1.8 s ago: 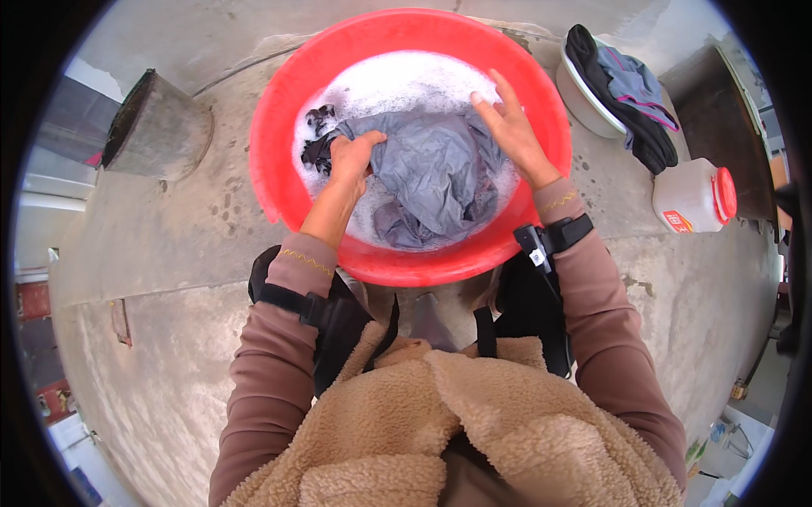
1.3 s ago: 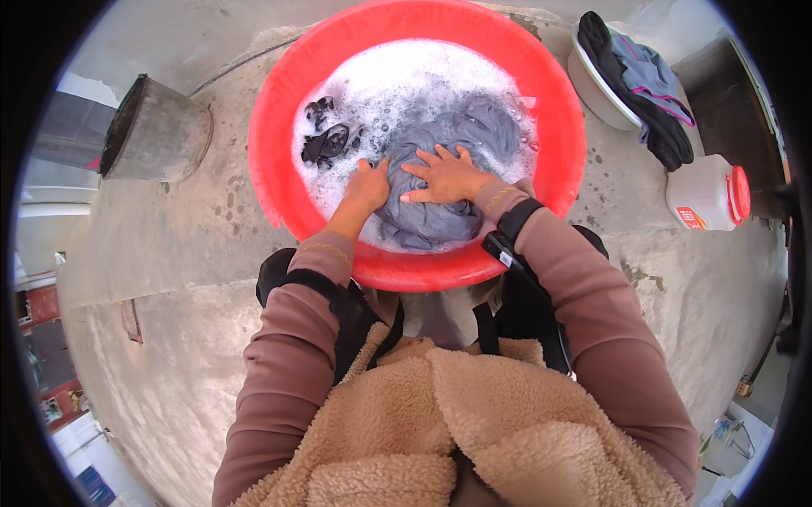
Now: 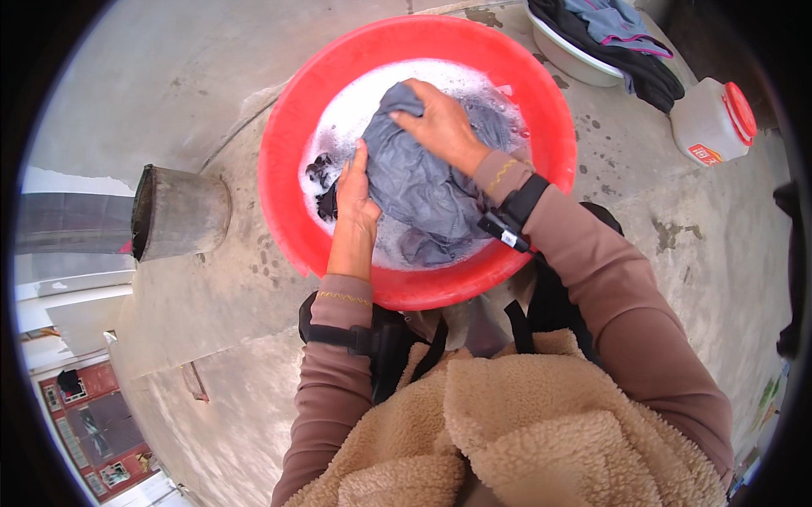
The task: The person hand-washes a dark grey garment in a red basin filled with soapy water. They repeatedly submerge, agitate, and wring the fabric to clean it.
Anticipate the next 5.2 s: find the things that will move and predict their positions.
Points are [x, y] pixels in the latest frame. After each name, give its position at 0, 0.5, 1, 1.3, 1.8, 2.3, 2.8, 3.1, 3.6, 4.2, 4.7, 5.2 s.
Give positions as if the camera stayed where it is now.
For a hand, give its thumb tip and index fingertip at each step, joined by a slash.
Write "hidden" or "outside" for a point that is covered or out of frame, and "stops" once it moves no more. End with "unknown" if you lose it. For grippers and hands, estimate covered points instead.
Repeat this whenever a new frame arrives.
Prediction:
grey garment: [429, 175] [465, 165] [457, 174] [457, 176] [456, 178] [454, 176] [458, 173] [458, 173] [454, 178] [432, 169] [435, 158] [441, 184]
left hand: [359, 140]/[376, 140] [370, 149]/[382, 139] [388, 144]/[408, 136] [387, 143]/[402, 138] [380, 145]/[398, 143] [383, 144]/[403, 140] [379, 153]/[399, 147] [385, 144]/[402, 149] [383, 146]/[407, 139] [341, 132]/[377, 119] [370, 160]/[359, 123] [379, 188]/[373, 152]
right hand: [383, 127]/[390, 107] [373, 170]/[389, 152] [401, 130]/[413, 130] [385, 142]/[400, 140] [370, 156]/[382, 150] [378, 146]/[391, 142] [377, 147]/[388, 142] [375, 162]/[389, 157] [383, 141]/[396, 134] [443, 111]/[454, 108] [471, 59]/[452, 62] [414, 207]/[398, 151]

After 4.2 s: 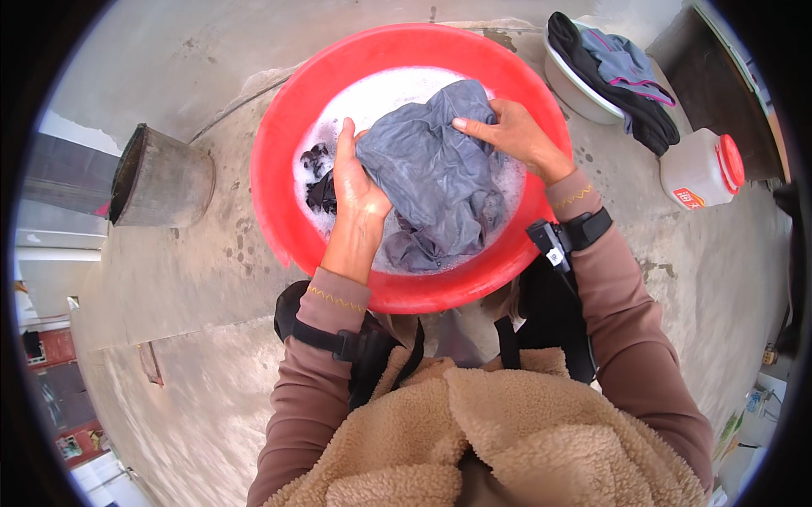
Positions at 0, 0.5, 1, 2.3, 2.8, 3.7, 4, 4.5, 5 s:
grey garment: [434, 175] [440, 164] [435, 192] [423, 167] [451, 174] [446, 184] [447, 183] [460, 176] [460, 178]
left hand: [352, 122]/[389, 117] [375, 156]/[370, 117] [372, 187]/[372, 150] [357, 120]/[372, 113] [352, 147]/[370, 139] [372, 151]/[387, 147] [366, 150]/[384, 149] [374, 149]/[396, 150] [365, 151]/[381, 147]
right hand: [456, 120]/[465, 120] [494, 76]/[474, 76] [407, 211]/[398, 153] [438, 120]/[425, 114] [361, 190]/[363, 147] [376, 153]/[389, 143] [377, 147]/[389, 136] [373, 160]/[386, 152] [370, 164]/[380, 150]

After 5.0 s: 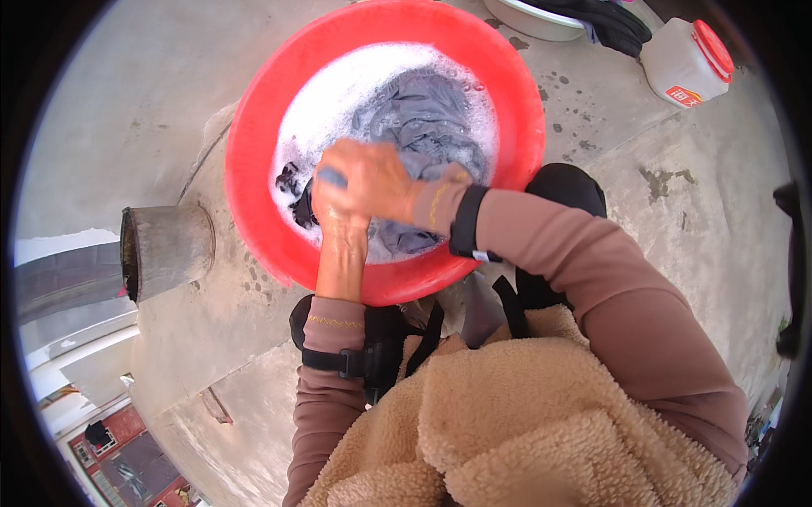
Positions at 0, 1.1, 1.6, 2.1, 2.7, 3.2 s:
grey garment: [419, 150] [405, 159] [387, 161] [392, 154] [409, 162] [397, 136]
left hand: [320, 158]/[334, 147] [329, 150]/[354, 144] [292, 153]/[298, 147] [294, 157]/[287, 152] [345, 168]/[347, 167] [325, 162]/[323, 161]
right hand: [316, 174]/[323, 156] [325, 137]/[342, 125] [386, 59]/[380, 62] [403, 50]/[393, 50] [422, 154]/[448, 132] [446, 16]/[420, 28]

